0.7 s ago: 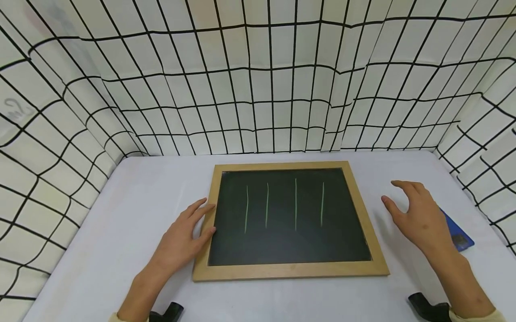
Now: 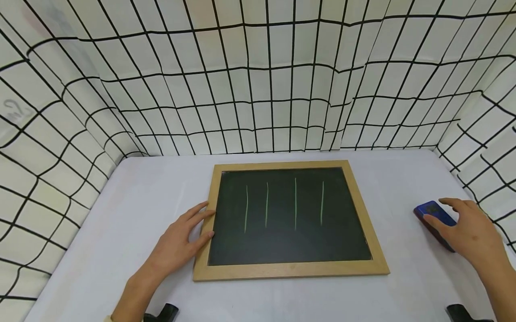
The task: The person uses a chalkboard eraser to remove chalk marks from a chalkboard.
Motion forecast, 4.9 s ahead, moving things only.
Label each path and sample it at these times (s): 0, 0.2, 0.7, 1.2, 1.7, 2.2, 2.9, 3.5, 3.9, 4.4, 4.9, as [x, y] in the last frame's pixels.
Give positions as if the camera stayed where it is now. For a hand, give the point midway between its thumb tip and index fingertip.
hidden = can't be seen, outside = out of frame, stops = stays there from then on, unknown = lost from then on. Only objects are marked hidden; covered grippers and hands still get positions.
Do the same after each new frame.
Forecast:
blue chalkboard eraser: [442, 224] [442, 224] [441, 223] [442, 222] [426, 213] [402, 208] [370, 198] [349, 190] [342, 183] [333, 178] [329, 178]
right hand: [424, 209] [428, 214] [429, 219] [430, 217] [412, 209] [388, 203] [354, 195] [335, 188] [328, 183] [318, 177] [315, 177]

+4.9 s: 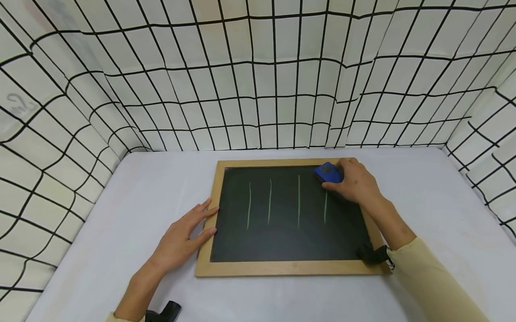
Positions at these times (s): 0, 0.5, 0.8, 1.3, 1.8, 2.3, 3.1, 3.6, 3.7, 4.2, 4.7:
blue chalkboard eraser: [334, 176] [333, 178] [331, 184] [328, 206] [330, 227] [333, 241] [332, 233] [329, 214] [327, 210] [325, 189] [325, 174]
right hand: [319, 175] [320, 177] [316, 185] [313, 205] [313, 227] [315, 241] [315, 232] [312, 215] [312, 210] [310, 190] [311, 175]

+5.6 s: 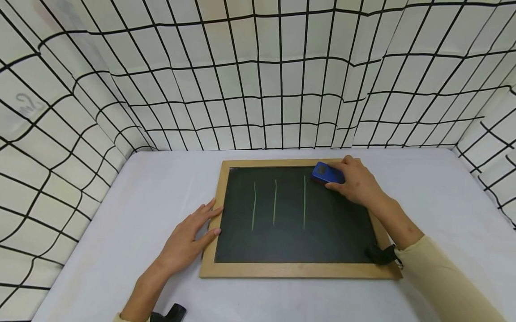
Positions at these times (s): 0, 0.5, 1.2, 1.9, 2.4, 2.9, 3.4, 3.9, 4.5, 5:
blue chalkboard eraser: [331, 175] [325, 172] [317, 176] [310, 204] [311, 229] [316, 247] [315, 245] [309, 223] [312, 182] [317, 173]
right hand: [317, 174] [311, 171] [303, 176] [294, 204] [295, 229] [298, 248] [297, 245] [293, 224] [298, 183] [305, 174]

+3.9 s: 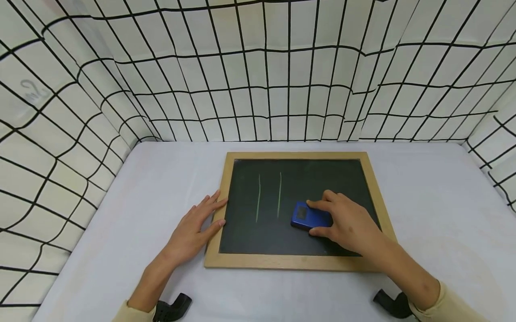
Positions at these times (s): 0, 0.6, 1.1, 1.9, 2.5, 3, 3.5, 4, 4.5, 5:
blue chalkboard eraser: [314, 216] [317, 176] [323, 167] [324, 168] [303, 166] [294, 167] [293, 168] [289, 176] [285, 193] [286, 221]
right hand: [298, 218] [304, 176] [311, 167] [309, 167] [289, 165] [280, 166] [279, 168] [274, 175] [270, 193] [270, 222]

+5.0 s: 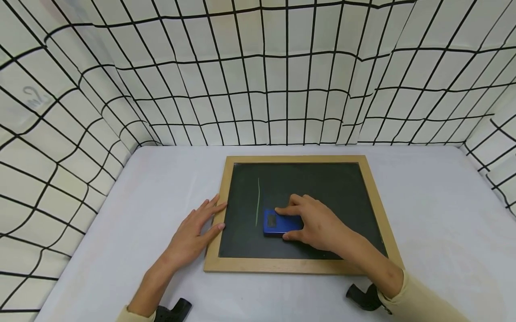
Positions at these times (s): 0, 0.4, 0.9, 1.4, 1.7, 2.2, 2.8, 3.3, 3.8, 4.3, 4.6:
blue chalkboard eraser: [285, 224] [288, 242] [287, 232] [282, 216] [281, 205] [282, 186] [285, 171] [285, 171] [285, 171] [274, 170] [266, 171]
right hand: [269, 225] [271, 242] [269, 234] [266, 218] [265, 207] [267, 186] [271, 171] [270, 171] [270, 170] [259, 169] [252, 171]

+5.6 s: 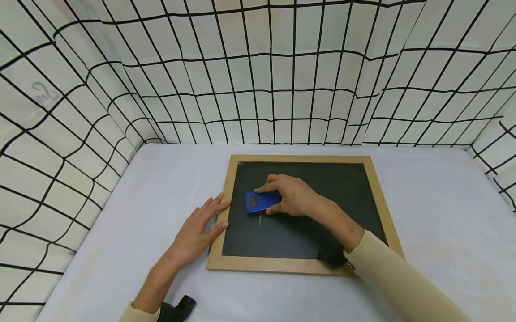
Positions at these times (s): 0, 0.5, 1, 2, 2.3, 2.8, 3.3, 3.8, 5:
blue chalkboard eraser: [266, 201] [270, 230] [275, 243] [261, 214] [256, 198] [252, 178] [252, 168] [252, 167] [352, 171]
right hand: [250, 202] [255, 231] [260, 243] [246, 214] [242, 200] [239, 180] [239, 168] [239, 167] [337, 170]

